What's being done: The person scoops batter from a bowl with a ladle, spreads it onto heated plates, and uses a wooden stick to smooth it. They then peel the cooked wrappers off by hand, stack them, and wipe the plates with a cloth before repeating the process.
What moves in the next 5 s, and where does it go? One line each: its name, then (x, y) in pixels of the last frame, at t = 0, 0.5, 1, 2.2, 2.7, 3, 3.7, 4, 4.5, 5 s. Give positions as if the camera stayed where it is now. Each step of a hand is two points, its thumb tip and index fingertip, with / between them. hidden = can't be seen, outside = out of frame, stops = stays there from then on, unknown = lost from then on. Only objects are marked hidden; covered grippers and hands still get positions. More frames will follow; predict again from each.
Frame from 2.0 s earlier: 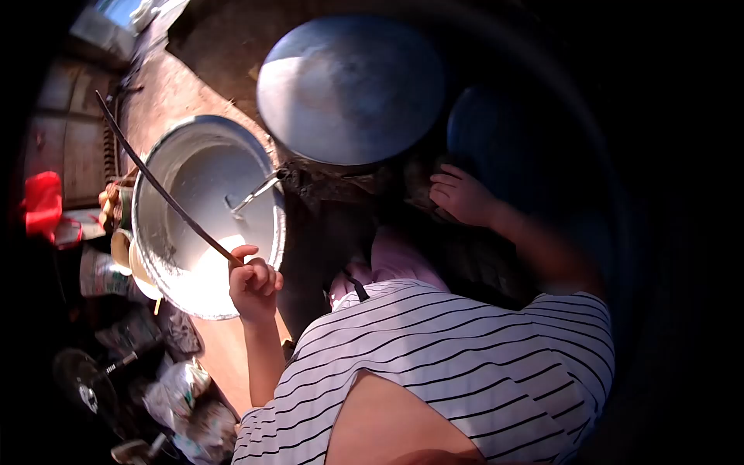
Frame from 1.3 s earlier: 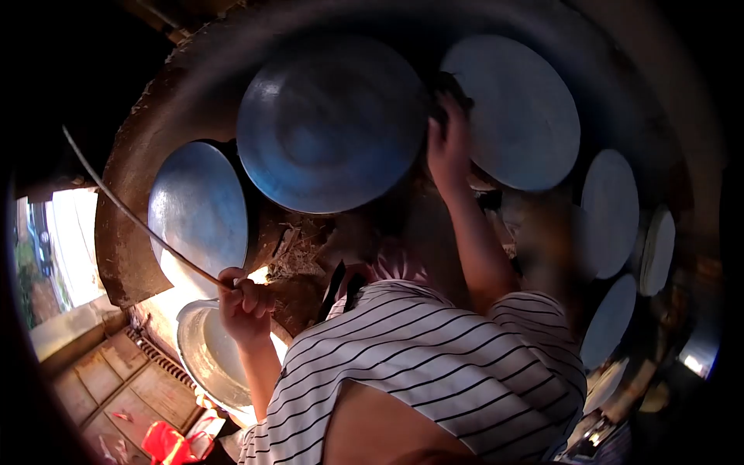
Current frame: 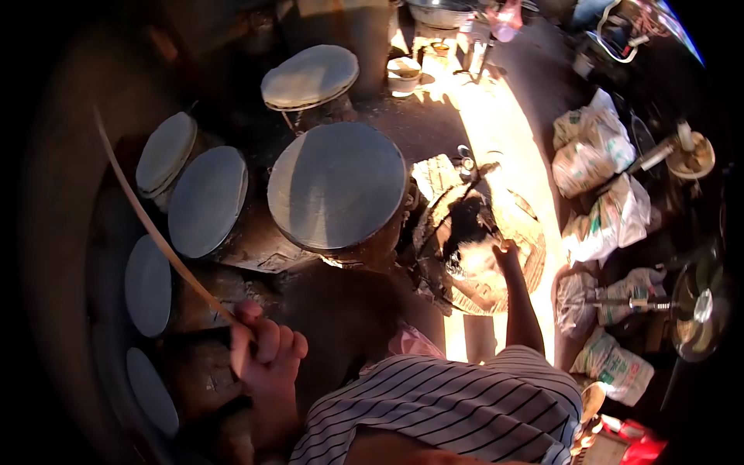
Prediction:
long flat wooden stick: (171, 253) (211, 438) outside outside outside outside outside outside outside (199, 449)
left hand: (228, 325)/(251, 305) outside/(124, 460) outside outside outside outside outside outside outside outside
right hand: (492, 248)/(502, 241) (334, 285)/(337, 284) outside outside outside outside outside outside (244, 463)/(233, 464) (210, 453)/(202, 449)

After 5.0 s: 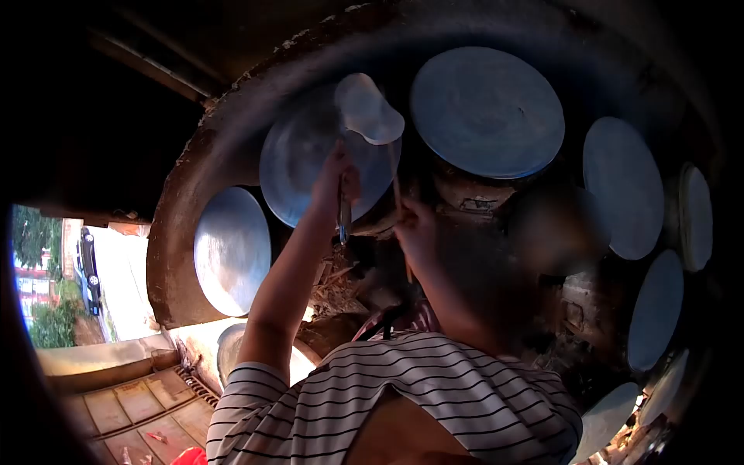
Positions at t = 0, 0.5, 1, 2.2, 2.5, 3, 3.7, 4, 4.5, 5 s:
long flat wooden stick: (396, 189) (395, 149) (356, 150) (328, 128) (297, 145) (303, 160) (292, 158) (301, 148) (354, 165) (303, 201)
metal ladle: (344, 157) (310, 135) (281, 148) (223, 200) (231, 192) (240, 202) (233, 211) (246, 221) (293, 236) (224, 276)
left hand: (346, 159)/(345, 145) (324, 142)/(318, 125) (299, 161)/(294, 140) (242, 214)/(240, 196) (251, 208)/(243, 194) (262, 214)/(245, 210) (258, 222)/(239, 224) (272, 236)/(255, 237) (324, 262)/(302, 257) (248, 284)/(230, 265)
right hand: (394, 217)/(398, 199) (404, 200)/(403, 179) (373, 201)/(370, 182) (365, 161)/(357, 151) (352, 161)/(339, 156) (363, 153)/(346, 153) (343, 138)/(336, 140) (349, 124)/(335, 125) (411, 136)/(395, 137) (354, 242)/(348, 226)

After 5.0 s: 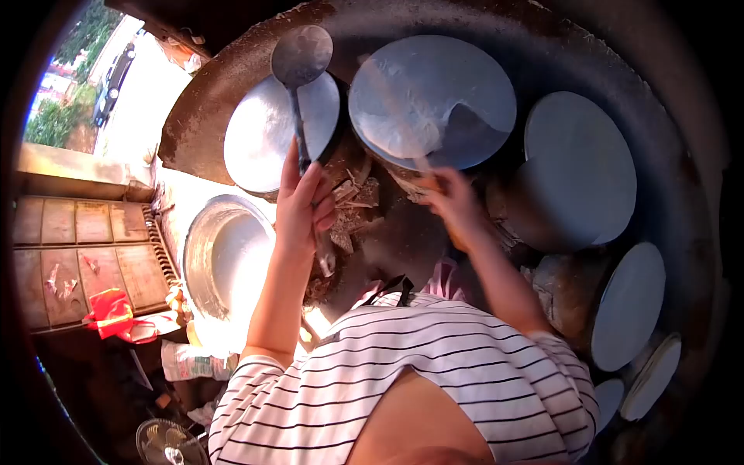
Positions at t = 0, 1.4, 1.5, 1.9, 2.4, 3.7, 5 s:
long flat wooden stick: (405, 126) (493, 145) (485, 158) (519, 160) (447, 149) (320, 122) (293, 111)
metal ladle: (302, 145) (415, 142) (429, 137) (425, 131) (430, 170) (282, 105) (179, 170)
left hand: (315, 169)/(301, 138) (424, 166)/(419, 137) (425, 150)/(430, 132) (432, 126)/(426, 135) (440, 167)/(435, 166) (285, 113)/(286, 97) (185, 186)/(182, 168)
right hand: (426, 193)/(428, 176) (502, 198)/(502, 185) (500, 210)/(505, 191) (525, 207)/(525, 187) (452, 216)/(457, 199) (318, 175)/(321, 153) (311, 142)/(305, 134)

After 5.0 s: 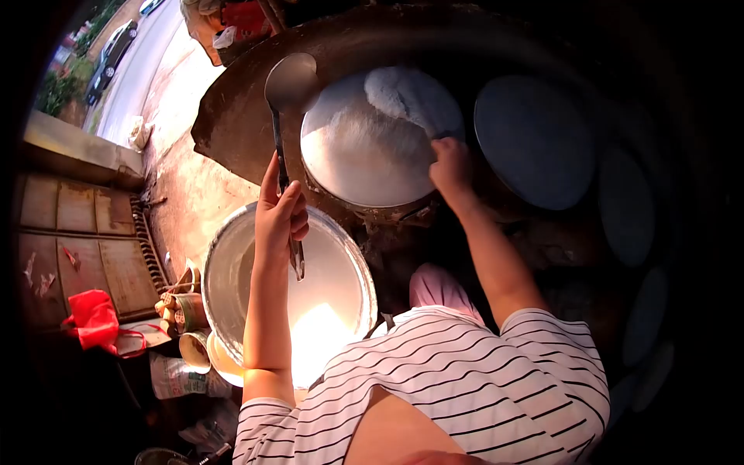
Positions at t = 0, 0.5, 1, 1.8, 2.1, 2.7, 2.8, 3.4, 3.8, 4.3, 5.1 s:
long flat wooden stick: (423, 119) (388, 97) (359, 108) (349, 117) (349, 100) (409, 156) (408, 142) (435, 182) (340, 218) (415, 209) (461, 149)
metal ladle: (280, 157) (321, 140) (291, 127) (269, 141) (272, 152) (302, 225) (319, 229) (363, 218) (231, 304) (224, 313) (333, 197)
left hand: (297, 184)/(281, 155) (348, 162)/(321, 141) (330, 143)/(283, 132) (313, 155)/(269, 151) (309, 172)/(268, 163) (334, 247)/(299, 229) (348, 249)/(317, 231) (392, 268)/(357, 234) (284, 342)/(237, 307) (276, 353)/(234, 321) (376, 253)/(332, 212)
right hand: (441, 158)/(434, 147) (419, 130)/(410, 120) (413, 133)/(399, 127) (412, 127)/(397, 124) (411, 113)/(399, 109) (473, 137)/(456, 133) (467, 135)/(449, 129) (501, 199)/(490, 189) (346, 236)/(348, 229) (414, 225)/(415, 214) (485, 192)/(475, 188)

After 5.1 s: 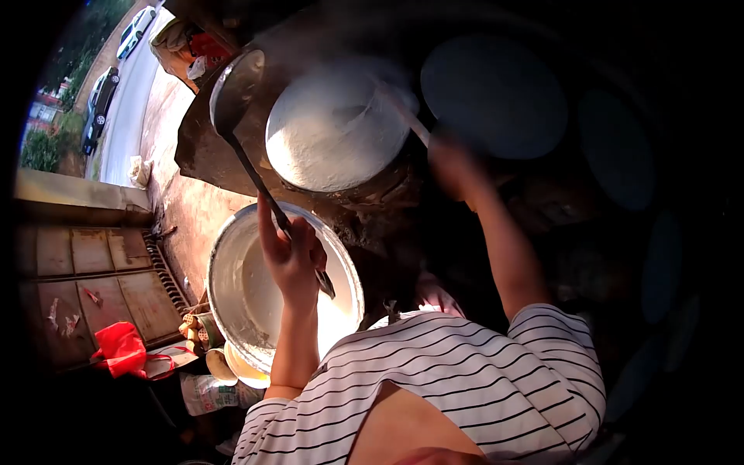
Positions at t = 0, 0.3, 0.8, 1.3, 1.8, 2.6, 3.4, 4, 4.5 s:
long flat wooden stick: (408, 117) (403, 100) (380, 106) (374, 112) (415, 136) (433, 193) (615, 422) (641, 383) (639, 380)
metal ladle: (256, 180) (292, 127) (307, 104) (295, 135) (311, 139) (249, 286) hidden hidden hidden
left hand: (301, 222)/(261, 193) (330, 164)/(291, 136) (323, 132)/(305, 105) (292, 137)/(292, 159) (310, 131)/(310, 144) (273, 270)/(275, 280) (599, 383)/(602, 375) (650, 348)/(647, 349) (662, 341)/(659, 343)
right hand: (442, 153)/(433, 153) (434, 144)/(428, 132) (415, 137)/(406, 124) (422, 154)/(409, 139) (448, 165)/(440, 152) (452, 240)/(447, 223) (592, 432)/(597, 429) (623, 387)/(624, 389) (619, 384)/(622, 387)

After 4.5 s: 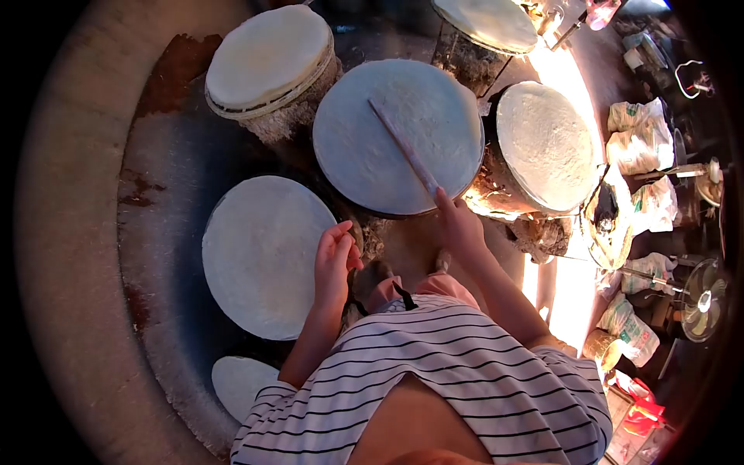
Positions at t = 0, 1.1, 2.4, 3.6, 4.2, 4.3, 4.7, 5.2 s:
long flat wooden stick: (405, 149) (594, 123) (620, 87) (540, 27) (469, 54) (452, 70) (426, 55) (437, 15)
thin round white wrapper: (545, 145) (545, 145) (570, 138) (483, 18) (490, 19) stops
thin round white wrapper: (398, 137) (398, 137) (398, 137) (398, 137) (398, 137) (400, 135) (397, 137) (389, 121)
left hand: (347, 237)/(350, 226) (510, 183)/(510, 169) (534, 85)/(529, 83) (463, 27)/(470, 15) (411, 186)/(408, 175) (410, 209)/(407, 198) (431, 221)/(421, 205) (398, 191)/(396, 180)
right hand: (444, 215)/(440, 191) (588, 180)/(594, 183) (626, 131)/(631, 131) (533, 44)/(526, 37) (494, 109)/(507, 112) (476, 124)/(490, 123) (468, 100)/(471, 98) (455, 49)/(461, 49)

